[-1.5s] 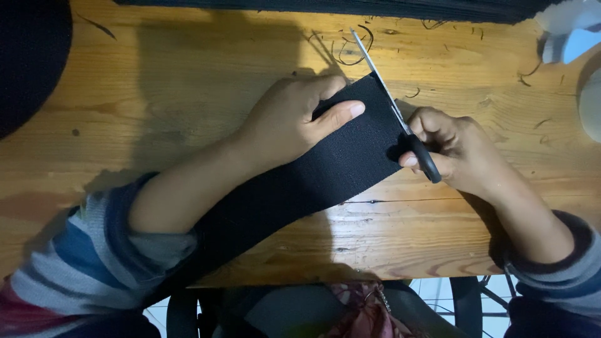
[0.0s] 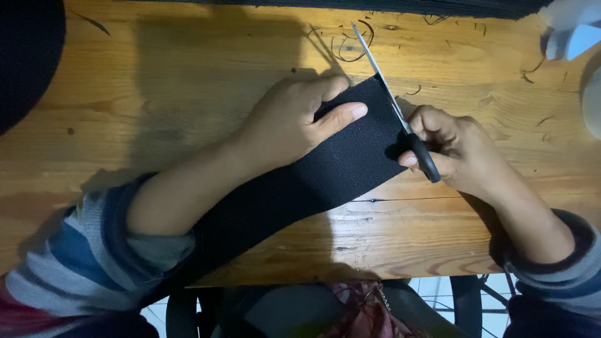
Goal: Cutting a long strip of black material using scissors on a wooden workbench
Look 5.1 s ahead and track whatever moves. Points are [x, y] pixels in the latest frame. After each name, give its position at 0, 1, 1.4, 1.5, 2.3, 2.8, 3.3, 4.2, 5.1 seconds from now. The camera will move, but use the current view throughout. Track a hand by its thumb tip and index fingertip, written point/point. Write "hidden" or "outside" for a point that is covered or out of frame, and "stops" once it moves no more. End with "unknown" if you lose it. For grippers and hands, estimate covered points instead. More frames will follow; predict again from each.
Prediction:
black-handled scissors: [401, 117] [396, 114] [408, 106] [416, 103] [425, 100] [447, 83] [459, 99] [421, 114] [432, 150]
long black fabric strip: [286, 195] [281, 193] [286, 194] [284, 195] [280, 195] [286, 191] [288, 190] [276, 215] [275, 212]
left hand: [361, 110]/[329, 111] [362, 112]/[358, 103] [366, 106]/[359, 93] [362, 107]/[360, 91] [362, 111]/[349, 117] [360, 107]/[344, 117] [363, 108]/[361, 89] [357, 110]/[346, 111] [334, 110]/[321, 114]
right hand: [399, 163]/[425, 147] [393, 155]/[427, 155] [399, 149]/[425, 145] [407, 146]/[432, 144] [412, 144]/[430, 129] [428, 125]/[448, 115] [420, 152]/[434, 120] [394, 138]/[417, 111] [440, 201]/[436, 174]

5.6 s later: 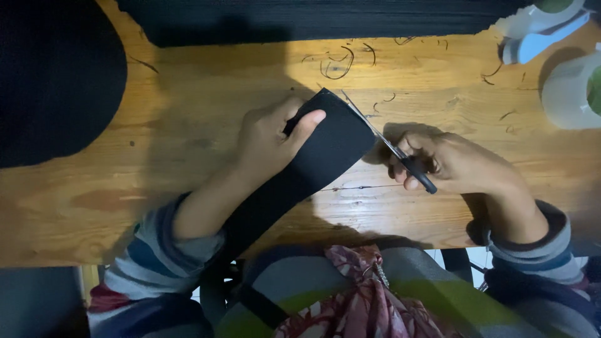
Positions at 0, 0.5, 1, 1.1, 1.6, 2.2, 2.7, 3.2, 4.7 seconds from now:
black-handled scissors: [393, 147] [396, 140] [396, 142] [397, 142] [395, 136] [393, 136] [394, 137] [388, 144] [380, 142]
left hand: [317, 116]/[297, 125] [316, 110]/[295, 126] [314, 112]/[283, 129] [314, 111]/[285, 130] [335, 117]/[307, 131] [325, 105]/[329, 95] [318, 108]/[322, 94] [316, 109]/[297, 118] [320, 118]/[298, 125]
right hand: [402, 185]/[402, 170] [402, 175]/[408, 162] [406, 180]/[407, 166] [406, 183]/[404, 167] [406, 175]/[402, 162] [403, 172]/[403, 164] [404, 176]/[401, 163] [403, 181]/[399, 165] [384, 178]/[402, 161]

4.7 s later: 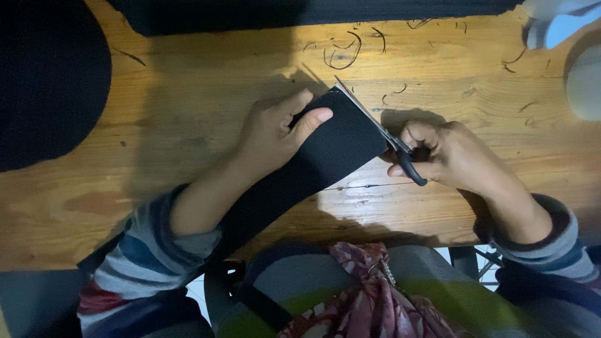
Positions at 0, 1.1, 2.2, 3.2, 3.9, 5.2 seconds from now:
black-handled scissors: [390, 138] [395, 137] [389, 136] [382, 111] [389, 117] [394, 117]
left hand: [325, 114]/[300, 122] [325, 115]/[302, 117] [325, 113]/[303, 117] [327, 112]/[312, 115] [347, 126]/[343, 122] [350, 126]/[345, 123]
right hand: [393, 177]/[413, 159] [405, 180]/[408, 157] [393, 176]/[404, 166] [393, 154]/[400, 124] [411, 154]/[410, 115] [414, 157]/[422, 118]

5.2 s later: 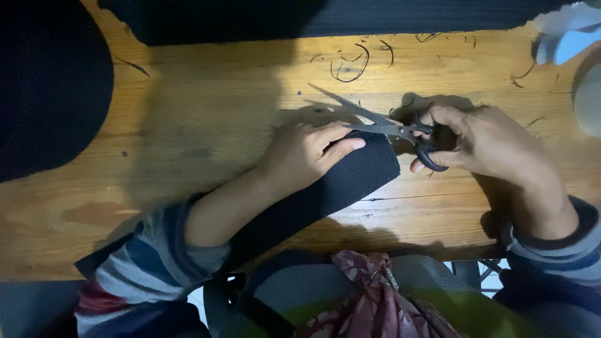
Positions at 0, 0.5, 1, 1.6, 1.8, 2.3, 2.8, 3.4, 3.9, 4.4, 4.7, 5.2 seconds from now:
black-handled scissors: [401, 131] [400, 130] [399, 131] [395, 130] [396, 131] [396, 131] [397, 125] [401, 114] [404, 114] [408, 112] [408, 115] [402, 113]
left hand: [358, 143]/[352, 138] [356, 143]/[351, 132] [356, 143]/[350, 139] [358, 142]/[350, 143] [357, 141]/[351, 136] [359, 141]/[346, 140] [361, 141]/[334, 145] [362, 141]/[334, 145] [361, 143]/[340, 144] [369, 142]/[344, 143] [371, 145]/[348, 146] [364, 144]/[342, 144]
right hand: [421, 172]/[429, 133] [427, 161]/[425, 132] [425, 162]/[425, 136] [427, 160]/[422, 133] [423, 159]/[419, 132] [418, 162]/[421, 136] [421, 147]/[422, 141] [412, 147]/[425, 140] stops

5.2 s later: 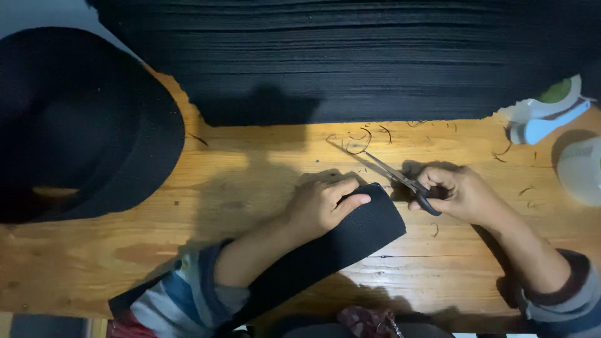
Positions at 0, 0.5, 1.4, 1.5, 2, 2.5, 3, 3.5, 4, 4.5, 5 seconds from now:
black-handled scissors: [401, 178] [415, 179] [407, 191] stops
left hand: [366, 197]/[349, 198] [364, 200]/[361, 195] [363, 200]/[371, 185] [364, 201]/[365, 192] [365, 200]/[357, 203] [366, 202]/[371, 182] [366, 203]/[356, 200] [366, 204]/[356, 200] [366, 204]/[354, 201] [365, 205]/[363, 192] [366, 204]/[361, 201]
right hand: [411, 206]/[427, 201] [417, 208]/[431, 194] [432, 212]/[429, 200] [432, 212]/[434, 204] [434, 213]/[435, 201] [432, 211]/[434, 201] [427, 214]/[429, 197] [425, 215]/[427, 198] [426, 212]/[424, 199] [427, 212]/[424, 197] [434, 215]/[432, 200]

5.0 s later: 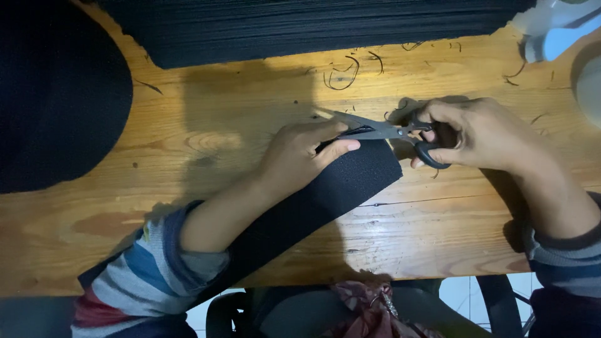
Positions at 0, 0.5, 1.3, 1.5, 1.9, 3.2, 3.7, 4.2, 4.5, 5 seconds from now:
black-handled scissors: [399, 131] [398, 130] [398, 130] [398, 129] [398, 131] [395, 131] [393, 131] [394, 130] [406, 118] [407, 127]
left hand: [354, 144]/[349, 143] [354, 147]/[354, 132] [354, 145]/[353, 129] [354, 146]/[353, 133] [354, 146]/[348, 138] [353, 145]/[348, 143] [356, 144]/[347, 146] [353, 146]/[340, 150] [353, 146]/[350, 139] [353, 145]/[346, 143]
right hand: [435, 155]/[432, 137] [434, 153]/[434, 138] [431, 152]/[427, 133] [428, 151]/[426, 136] [431, 153]/[428, 134] [421, 154]/[426, 135] [422, 156]/[429, 139] [421, 161]/[429, 132] [427, 146]/[435, 132] [428, 166]/[433, 139]

